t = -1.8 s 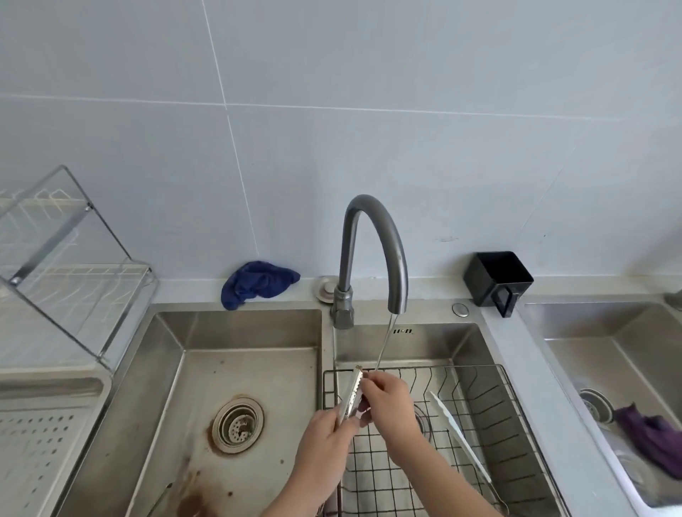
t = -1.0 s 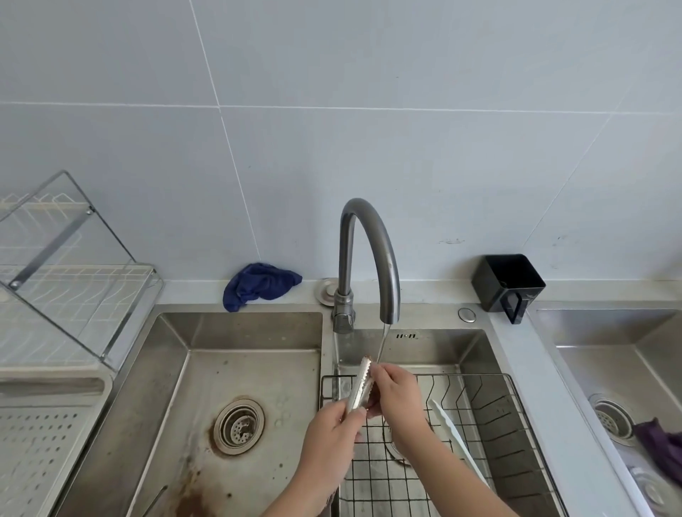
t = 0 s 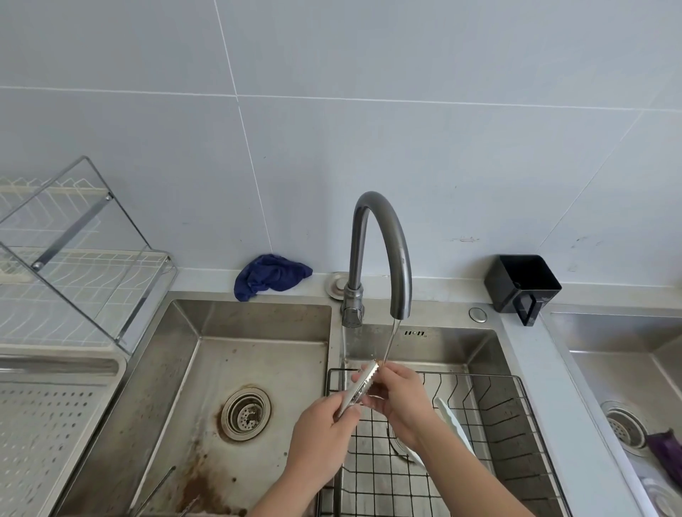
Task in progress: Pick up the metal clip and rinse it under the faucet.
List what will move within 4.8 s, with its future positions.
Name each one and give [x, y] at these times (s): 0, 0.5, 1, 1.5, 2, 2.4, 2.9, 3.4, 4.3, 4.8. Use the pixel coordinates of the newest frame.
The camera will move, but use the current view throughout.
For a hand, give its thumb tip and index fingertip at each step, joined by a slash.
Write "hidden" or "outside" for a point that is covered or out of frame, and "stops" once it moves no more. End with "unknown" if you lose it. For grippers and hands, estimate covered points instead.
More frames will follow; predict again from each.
serrated metal tongs: [352, 399] [352, 396] [360, 401] [356, 402] [355, 398] [355, 402] [360, 417] [363, 409] [352, 386] [353, 395]
left hand: [356, 404]/[362, 417] [357, 402]/[366, 407] [364, 410]/[370, 419] [359, 409]/[368, 417] [357, 406]/[369, 416] [353, 409]/[362, 421] [345, 387]/[364, 413] [349, 375]/[368, 404] [355, 385]/[362, 396] [357, 399]/[361, 400]
right hand: [369, 375]/[358, 374] [367, 374]/[358, 365] [378, 382]/[365, 386] [371, 380]/[360, 382] [371, 379]/[359, 380] [373, 375]/[362, 376] [376, 351]/[367, 370] [363, 369]/[364, 362] [368, 370]/[363, 361] [377, 359]/[365, 371]

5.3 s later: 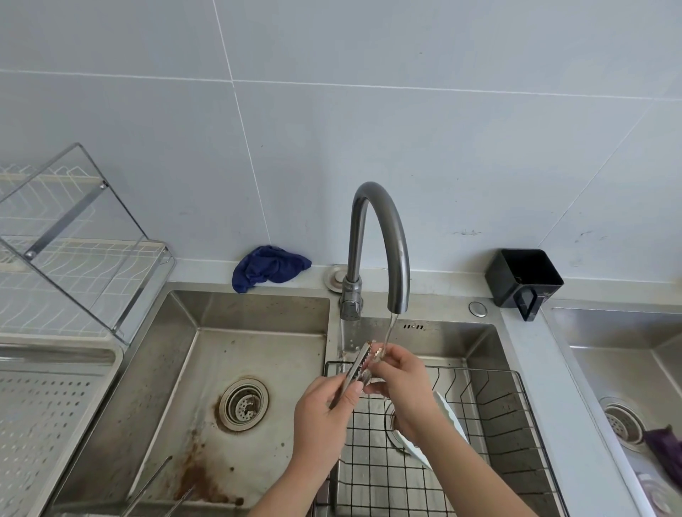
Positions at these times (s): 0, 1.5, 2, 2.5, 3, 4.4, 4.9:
serrated metal tongs: [346, 384] [365, 376] [357, 386] [349, 389] [349, 388] [344, 392] [348, 395]
left hand: [357, 382]/[363, 381] [377, 377]/[383, 388] [364, 402]/[369, 408] [356, 404]/[360, 412] [350, 402]/[356, 410] [344, 404]/[349, 417] [347, 409]/[347, 419]
right hand: [369, 363]/[364, 354] [385, 364]/[387, 367] [381, 342]/[378, 362] [368, 362]/[358, 366] [370, 361]/[361, 373] [366, 370]/[353, 375] [370, 378]/[357, 379]

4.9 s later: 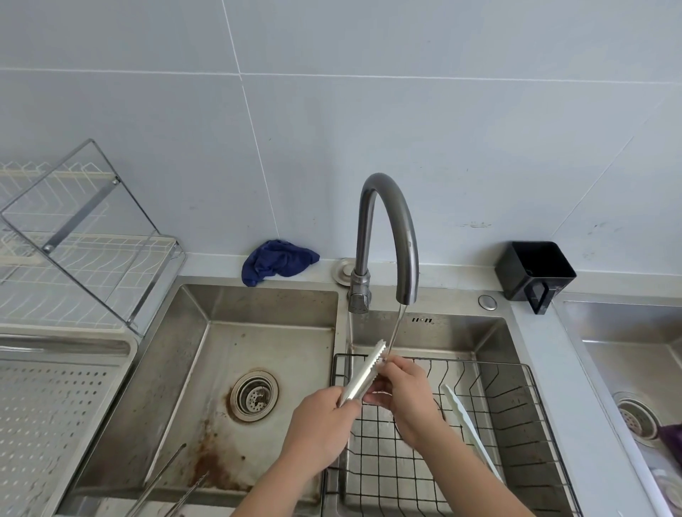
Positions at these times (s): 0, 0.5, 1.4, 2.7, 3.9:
serrated metal tongs: [357, 386] [360, 382] [362, 377] [378, 385] [389, 378]
left hand: [355, 399]/[355, 410] [361, 398]/[356, 414] [365, 393]/[363, 406] [373, 373]/[386, 406] [411, 328]/[412, 349]
right hand: [378, 370]/[365, 371] [382, 364]/[369, 365] [378, 350]/[369, 354] [373, 324]/[367, 329] [392, 365]/[379, 363]

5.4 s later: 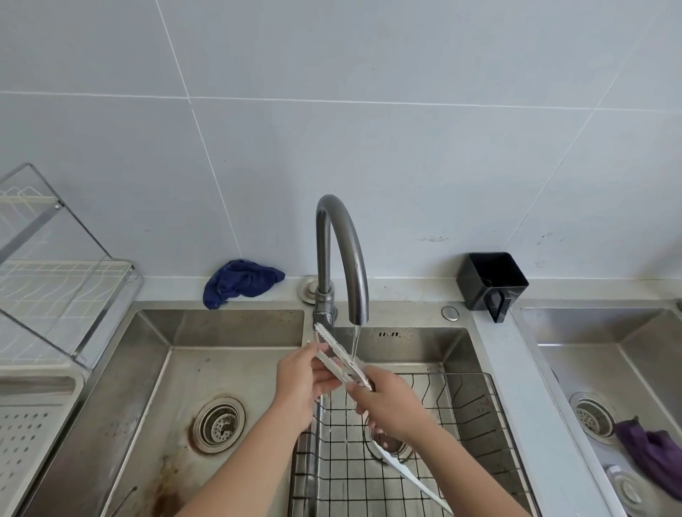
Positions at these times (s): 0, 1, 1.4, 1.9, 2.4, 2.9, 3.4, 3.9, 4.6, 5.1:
serrated metal tongs: [347, 365] [367, 383] [388, 401] [430, 439] [430, 436] [436, 437] stops
long metal tongs: [124, 503] [124, 503] [124, 503] [124, 503] [124, 503] [124, 503] [124, 503] outside outside outside
left hand: [320, 345]/[333, 353] [336, 468]/[330, 443] [334, 460]/[328, 438] [331, 460]/[326, 438] [329, 458]/[327, 437] [318, 479]/[318, 440] [237, 510]/[236, 469] outside outside [227, 509]/[248, 506]
right hand: [347, 382]/[350, 391] [375, 408]/[374, 412] [393, 421]/[387, 419] [428, 454]/[428, 438] [432, 501]/[428, 474] [362, 488]/[371, 479] [366, 493]/[372, 479] [368, 493]/[371, 477] [367, 493]/[368, 477] [353, 482]/[354, 473]

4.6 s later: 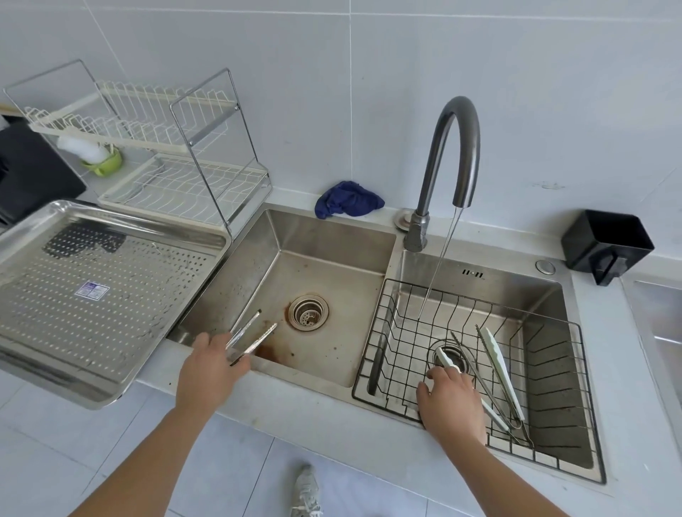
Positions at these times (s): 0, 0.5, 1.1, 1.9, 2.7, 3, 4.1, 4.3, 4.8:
long metal tongs: [234, 350] [318, 356] [385, 326] [409, 305] [404, 309] [404, 306] [402, 313] [398, 313] [404, 328]
left hand: [245, 361]/[230, 350] [324, 332]/[334, 343] [384, 320]/[383, 327] [416, 293]/[414, 309] [412, 290]/[413, 305] [411, 289]/[409, 306] [410, 296]/[404, 311] [406, 292]/[399, 314] [410, 290]/[420, 305]
right hand: [426, 382]/[428, 375] [416, 366]/[418, 364] [410, 290]/[400, 301] [432, 272]/[424, 279] [431, 278]/[421, 276] [428, 275]/[417, 271] [428, 295]/[415, 295] [422, 292]/[410, 288] [436, 268]/[423, 276]

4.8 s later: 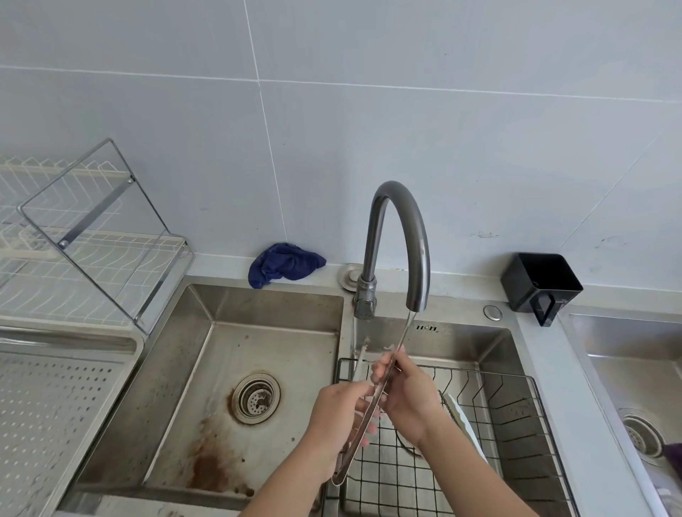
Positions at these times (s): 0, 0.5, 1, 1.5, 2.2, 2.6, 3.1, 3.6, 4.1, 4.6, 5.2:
long metal tongs: [368, 413] [368, 409] [364, 393] [366, 401] [364, 400] [377, 390] [392, 385] [370, 387] [367, 395] [365, 395] [359, 395]
left hand: [369, 386]/[383, 404] [357, 367]/[371, 393] [367, 410]/[371, 408] [363, 426]/[360, 431] [364, 417]/[364, 423] [386, 382]/[389, 382] [406, 370]/[404, 379] [389, 404]/[381, 395] [373, 415]/[372, 432] [370, 415]/[371, 420] [365, 405]/[367, 416]
right hand: [393, 347]/[380, 362] [384, 352]/[378, 347] [388, 364]/[379, 356] [393, 373]/[380, 373] [391, 366]/[382, 368] [395, 344]/[390, 347] [394, 330]/[402, 341] [414, 347]/[401, 350] [393, 352]/[380, 366] [387, 373]/[376, 373] [386, 355]/[375, 353]

